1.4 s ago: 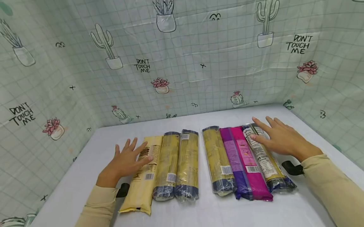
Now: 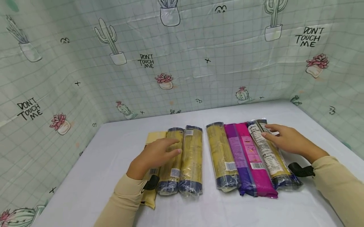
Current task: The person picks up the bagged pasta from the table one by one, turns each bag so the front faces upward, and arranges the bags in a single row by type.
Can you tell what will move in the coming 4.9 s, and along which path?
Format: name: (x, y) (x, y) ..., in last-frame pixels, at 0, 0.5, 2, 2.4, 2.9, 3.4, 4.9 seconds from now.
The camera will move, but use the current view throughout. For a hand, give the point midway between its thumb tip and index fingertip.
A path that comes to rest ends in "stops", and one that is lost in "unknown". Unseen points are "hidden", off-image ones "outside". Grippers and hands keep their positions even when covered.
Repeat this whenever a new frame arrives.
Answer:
blue and yellow Ankara spaghetti bag: (272, 153) (272, 153) (271, 152) (270, 150) (272, 142) (275, 138) (269, 132)
left hand: (182, 145) (195, 144) (230, 145) (235, 146) (248, 151) (254, 157) (271, 156)
right hand: (262, 129) (264, 133) (268, 140) (267, 137) (272, 129) (275, 126) (271, 123)

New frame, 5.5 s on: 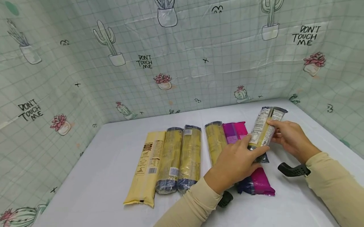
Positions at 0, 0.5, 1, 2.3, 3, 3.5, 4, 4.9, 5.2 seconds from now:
blue and yellow Ankara spaghetti bag: (264, 131) (263, 132) (258, 127) (255, 120) (256, 124) (258, 127) (260, 129) (266, 133) (267, 136)
left hand: (265, 155) (262, 154) (257, 144) (241, 127) (243, 131) (246, 135) (250, 139) (262, 145) (264, 150)
right hand: (267, 122) (267, 121) (267, 117) (276, 111) (277, 111) (276, 112) (276, 111) (275, 112) (273, 114)

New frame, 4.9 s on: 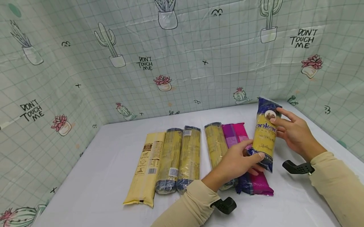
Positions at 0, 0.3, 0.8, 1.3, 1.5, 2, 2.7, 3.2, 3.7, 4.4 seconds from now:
blue and yellow Ankara spaghetti bag: (265, 134) (266, 137) (268, 143) (269, 145) (268, 145) (268, 145) (264, 144) (265, 145) stops
left hand: (260, 145) (262, 151) (266, 160) (270, 167) (270, 169) (271, 170) (273, 173) (275, 175) (271, 177) (262, 179)
right hand: (274, 113) (271, 115) (269, 121) (268, 123) (267, 124) (267, 124) (269, 122) (268, 124) (271, 126) (255, 122)

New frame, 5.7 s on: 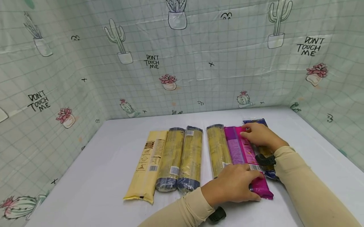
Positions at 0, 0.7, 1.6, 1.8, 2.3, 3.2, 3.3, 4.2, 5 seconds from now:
pink and purple pasta bag: (245, 160) (245, 159) (245, 158) (245, 157) (244, 155) (245, 154) (245, 154) (246, 153) (244, 151)
left hand: (262, 188) (261, 181) (261, 180) (258, 181) (253, 179) (253, 181) (252, 182) (258, 175) (255, 171)
right hand: (241, 131) (241, 131) (242, 131) (243, 131) (241, 129) (243, 130) (243, 129) (245, 128) (245, 122)

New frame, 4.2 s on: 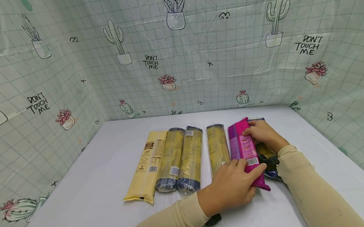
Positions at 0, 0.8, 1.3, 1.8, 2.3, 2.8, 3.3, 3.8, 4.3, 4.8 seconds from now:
pink and purple pasta bag: (246, 152) (244, 151) (244, 149) (243, 146) (245, 149) (243, 147) (239, 144) (237, 142) (238, 139) (240, 139)
left hand: (258, 174) (255, 170) (253, 175) (250, 170) (251, 160) (249, 155) (242, 148) stops
right hand: (245, 127) (245, 122) (244, 118) (244, 116) (241, 120) (240, 118) (240, 119) (241, 122) (244, 118) (245, 116)

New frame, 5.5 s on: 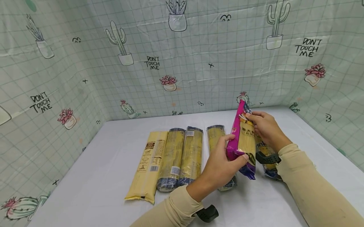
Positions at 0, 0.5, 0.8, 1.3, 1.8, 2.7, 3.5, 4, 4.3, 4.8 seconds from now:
pink and purple pasta bag: (243, 139) (243, 138) (244, 138) (246, 139) (245, 139) (242, 141) (239, 143) (235, 139) (232, 137) (232, 137)
left hand: (242, 144) (239, 142) (240, 144) (243, 149) (240, 151) (236, 152) (241, 155) (236, 150) (233, 146) (235, 146)
right hand: (249, 112) (253, 108) (254, 107) (255, 106) (255, 106) (253, 108) (250, 108) (250, 108) (244, 111) (241, 112)

